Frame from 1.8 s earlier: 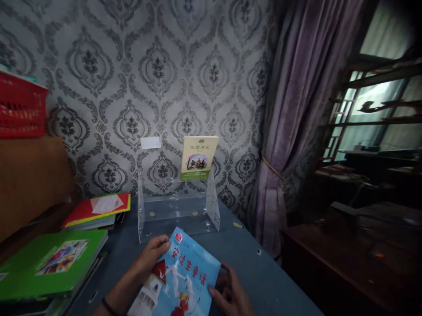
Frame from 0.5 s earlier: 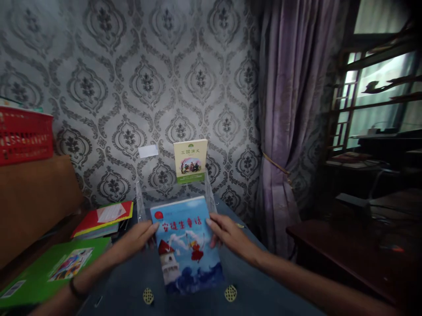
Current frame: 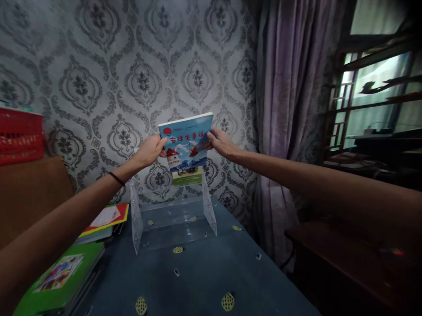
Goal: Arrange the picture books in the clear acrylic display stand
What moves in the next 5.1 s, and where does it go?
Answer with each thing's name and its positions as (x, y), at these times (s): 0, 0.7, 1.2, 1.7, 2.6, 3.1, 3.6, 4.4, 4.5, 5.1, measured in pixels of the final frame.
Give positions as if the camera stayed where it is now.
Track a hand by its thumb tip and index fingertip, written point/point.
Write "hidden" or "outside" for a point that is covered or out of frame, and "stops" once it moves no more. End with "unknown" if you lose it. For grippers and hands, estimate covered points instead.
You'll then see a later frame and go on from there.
blue fairy-tale picture book: (187, 147) (187, 152) (185, 153) (180, 157) (185, 162) stops
left hand: (167, 139)/(166, 148) (170, 145)/(169, 152) (169, 145)/(169, 152) (163, 148)/(164, 155) (173, 163)/(172, 167) (172, 163)/(173, 164) (174, 163)/(174, 164) (174, 168)/(173, 168) (174, 168)/(173, 168) (174, 161)/(173, 160)
right hand: (205, 134)/(202, 137) (201, 141)/(200, 143) (200, 142)/(198, 145) (192, 143)/(194, 148) (196, 158)/(200, 161) stops

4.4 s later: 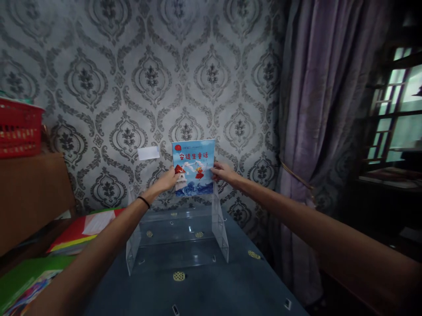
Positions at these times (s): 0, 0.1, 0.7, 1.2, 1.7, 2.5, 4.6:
left hand: (179, 174)/(178, 173) (179, 174)/(178, 173) (180, 166)/(179, 164) (180, 160)/(181, 155) (179, 158)/(181, 159) (179, 157)/(182, 157) (179, 167)/(175, 166)
right hand: (208, 171)/(206, 170) (208, 171)/(206, 169) (207, 168)/(207, 167) (206, 162)/(207, 162) (207, 153)/(207, 160) (206, 152)/(207, 161) (211, 155)/(211, 163)

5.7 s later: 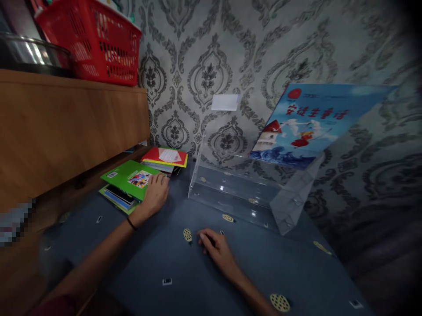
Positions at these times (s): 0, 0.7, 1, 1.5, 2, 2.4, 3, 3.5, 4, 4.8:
left hand: (167, 186)/(170, 181) (157, 189)/(156, 182) (171, 168)/(168, 166) (180, 165)/(178, 161) (171, 163)/(179, 161) (172, 164)/(177, 163) (174, 170)/(178, 164) (175, 167)/(175, 164) (179, 166)/(175, 164) (143, 178)/(141, 170)
right hand: (198, 231)/(196, 241) (202, 233)/(198, 241) (202, 233)/(198, 243) (205, 234)/(199, 245) stops

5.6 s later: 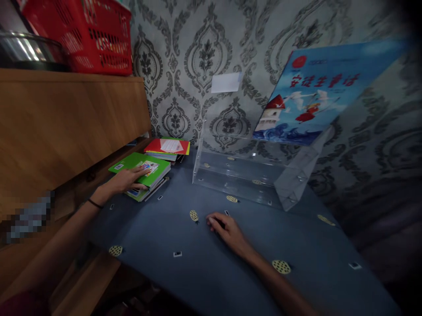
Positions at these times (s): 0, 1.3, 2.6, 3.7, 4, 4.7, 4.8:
green Journey to the West picture book: (140, 169) (146, 180) (208, 213) (213, 243) (215, 243) stops
left hand: (148, 186)/(150, 171) (156, 198)/(166, 194) (195, 180)/(194, 174) (193, 200)/(198, 198) (193, 197)/(199, 196) stops
right hand: (208, 217)/(205, 224) (208, 218)/(205, 223) (239, 205)/(218, 206) (233, 213)/(233, 222) (196, 210)/(194, 198) (211, 213)/(209, 201) (218, 213)/(215, 203)

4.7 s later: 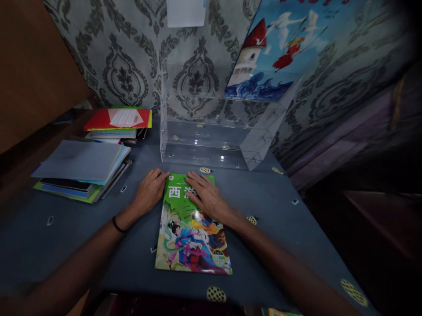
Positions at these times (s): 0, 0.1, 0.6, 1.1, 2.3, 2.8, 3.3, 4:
left hand: (164, 179)/(172, 175) (164, 179)/(172, 175) (177, 186)/(178, 176) (206, 194)/(211, 185) (219, 278)/(236, 276) (181, 193)/(187, 187) (180, 194)/(187, 187) (176, 192)/(184, 186)
right hand: (186, 192)/(183, 179) (193, 190)/(188, 180) (217, 173)/(204, 171) (222, 171)/(206, 170) (220, 172)/(205, 171) (180, 218)/(177, 198) (141, 295)/(149, 247) (204, 285)/(207, 255)

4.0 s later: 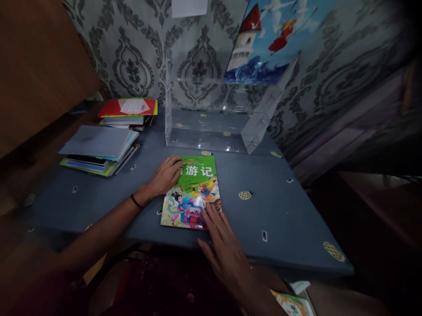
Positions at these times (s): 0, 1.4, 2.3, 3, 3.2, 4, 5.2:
green Journey to the West picture book: (191, 191) (195, 195) (195, 190) (194, 192) (194, 191) (194, 185) (195, 178)
left hand: (180, 169)/(187, 165) (175, 167)/(178, 159) (177, 162)/(180, 155) (177, 164)/(180, 156) (176, 163)/(179, 154) (175, 161)/(179, 154) (208, 210)/(220, 202)
right hand: (202, 237)/(204, 211) (198, 175)/(195, 164) (200, 167)/(196, 159) (203, 169)/(201, 161) (202, 166)/(200, 159) (190, 167)/(189, 155) (204, 164)/(201, 154)

